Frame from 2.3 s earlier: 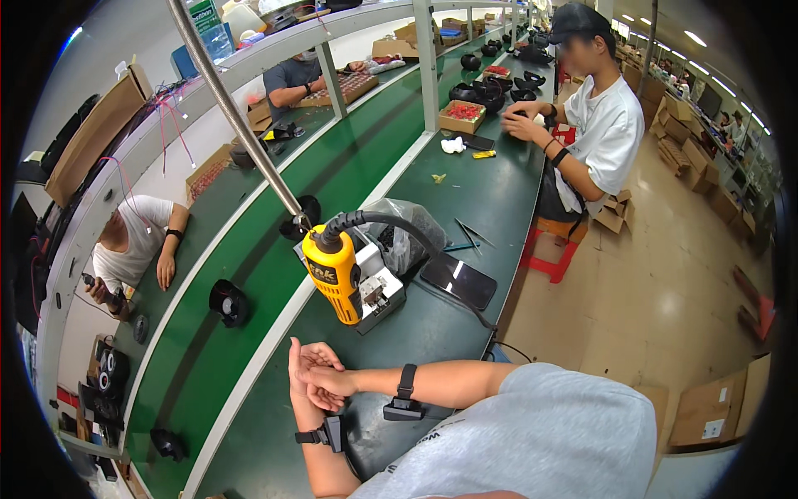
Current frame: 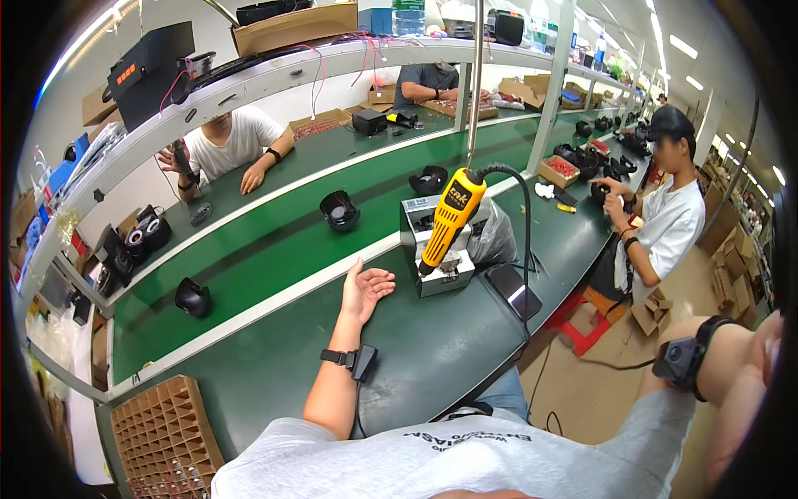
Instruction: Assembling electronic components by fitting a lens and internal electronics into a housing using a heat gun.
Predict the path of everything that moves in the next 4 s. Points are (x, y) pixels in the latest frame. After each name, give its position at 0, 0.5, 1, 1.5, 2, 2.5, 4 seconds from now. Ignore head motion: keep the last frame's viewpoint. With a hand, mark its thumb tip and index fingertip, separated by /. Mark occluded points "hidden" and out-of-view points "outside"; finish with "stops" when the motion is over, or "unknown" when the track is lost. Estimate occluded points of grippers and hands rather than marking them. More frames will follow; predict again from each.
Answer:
left hand: (358, 257)/(386, 271) (355, 253)/(382, 265) (123, 233)/(153, 234) (352, 260)/(372, 273) (381, 263)/(396, 276) (363, 259)/(378, 274) (350, 285)/(344, 289)

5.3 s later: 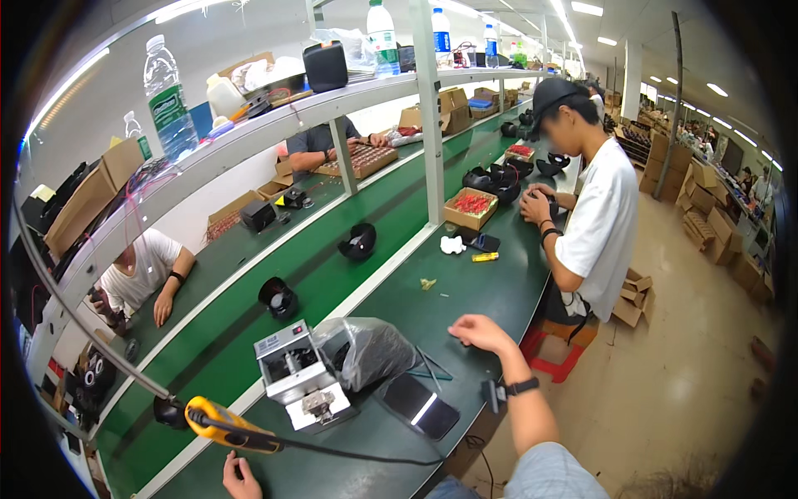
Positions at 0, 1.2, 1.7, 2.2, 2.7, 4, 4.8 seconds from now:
black tweezers: (431, 363) (490, 328) (501, 335) (500, 336) (489, 333) (493, 332) (482, 321)
left hand: (235, 458)/(240, 461) (285, 424)/(282, 427) (282, 426)/(279, 429) (279, 424)/(276, 428) (281, 432)/(277, 435) (301, 435)/(299, 441) (304, 432)/(302, 438)
right hand: (448, 327)/(452, 332) (503, 316)/(504, 315) (503, 325)/(502, 324) (500, 325)/(500, 324) (494, 330)/(493, 328) (485, 325)/(500, 334) (482, 328)/(490, 332)

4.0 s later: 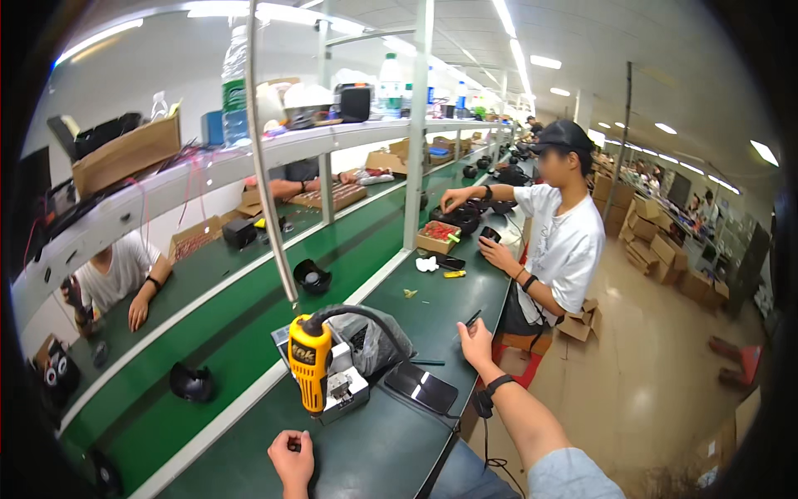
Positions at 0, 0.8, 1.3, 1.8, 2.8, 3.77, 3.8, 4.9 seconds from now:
black tweezers: (473, 319) (462, 312) (459, 314) (457, 314) (464, 311) (466, 311) (466, 308) (473, 307)

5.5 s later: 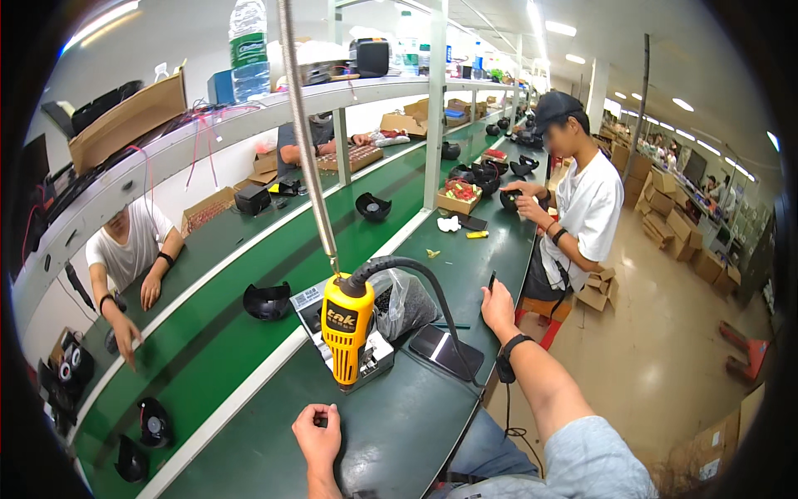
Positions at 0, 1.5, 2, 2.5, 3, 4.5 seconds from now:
black tweezers: (491, 283) (481, 283) (477, 280) (462, 298) (457, 284) (457, 284)
left hand: (331, 407)/(329, 413) (329, 405)/(327, 412) (330, 407)/(327, 414) (331, 406)/(328, 412) (316, 422)/(309, 421) (317, 425)/(312, 426)
right hand: (485, 288)/(491, 286) (473, 289)/(485, 287) (473, 290)/(480, 295) (471, 302)/(474, 281) (485, 231)/(484, 230) (472, 154)/(473, 152)

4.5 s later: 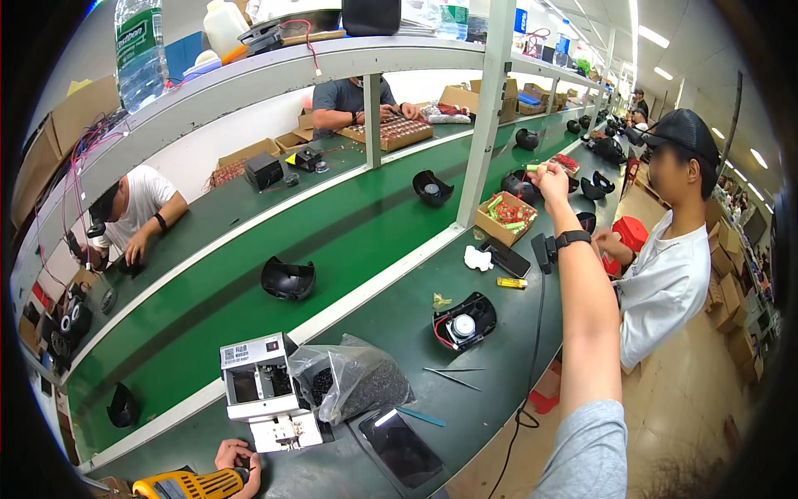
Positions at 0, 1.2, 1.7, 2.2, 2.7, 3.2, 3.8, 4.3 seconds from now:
green battery with red wire: (535, 168) (578, 183) (556, 317) (544, 333) (485, 345) (493, 358) stops
green battery with red wire: hidden (530, 266) (512, 347) (488, 421) (468, 402) (473, 407) stops
green battery with red wire: hidden (529, 272) (512, 348) (489, 420) (476, 397) stops
left hand: (255, 457)/(248, 457) (197, 467)/(205, 467) (492, 437)/(481, 407) (490, 375)/(496, 374) (481, 363)/(487, 365) (477, 358)/(481, 364) (474, 359)/(479, 364) (474, 367)/(467, 369)
right hand: (537, 165)/(538, 162) (590, 171)/(589, 175) (581, 304)/(571, 300) (558, 331)/(552, 324) (495, 332)/(492, 327) (488, 372)/(491, 366) (486, 374)/(492, 369) (493, 369)/(495, 370)

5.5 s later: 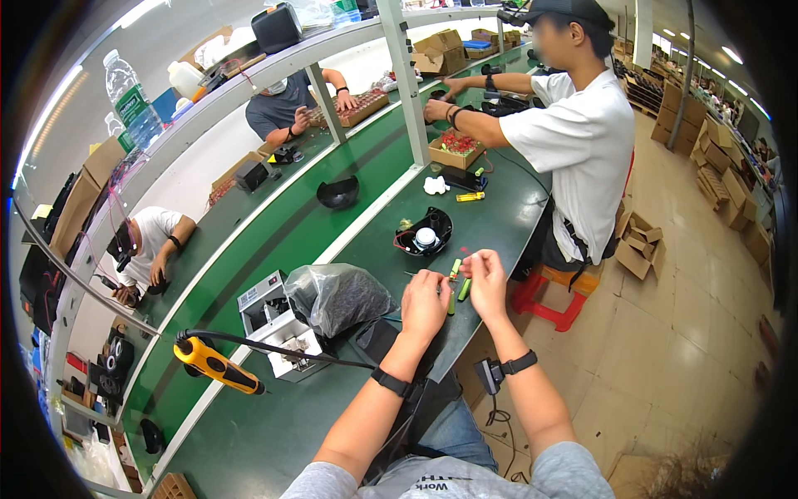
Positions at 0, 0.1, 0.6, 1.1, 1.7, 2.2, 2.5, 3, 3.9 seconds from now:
black housing with round speaker: (424, 235) (424, 235) (430, 231) (477, 268) (473, 408) (387, 456) (359, 465) (355, 455) (336, 444)
green battery with red wire: (464, 289) (470, 289) (508, 311) (533, 284) (495, 390) (398, 440) (364, 455) (361, 438) (337, 430)
left hand: (448, 283)/(440, 279) (443, 273)/(427, 260) (439, 256)/(412, 222) (465, 294)/(458, 251) (471, 438)/(455, 381) (399, 482)/(363, 446) (368, 490)/(336, 452) (363, 478)/(337, 436) (346, 464)/(320, 432)
right hand: (475, 252)/(471, 254) (493, 249)/(490, 250) (520, 289)/(523, 274) (547, 280)/(569, 249) (500, 386)/(520, 365) (403, 441)/(403, 416) (372, 453)/(359, 443) (369, 436)/(362, 436) (349, 434)/(339, 423)

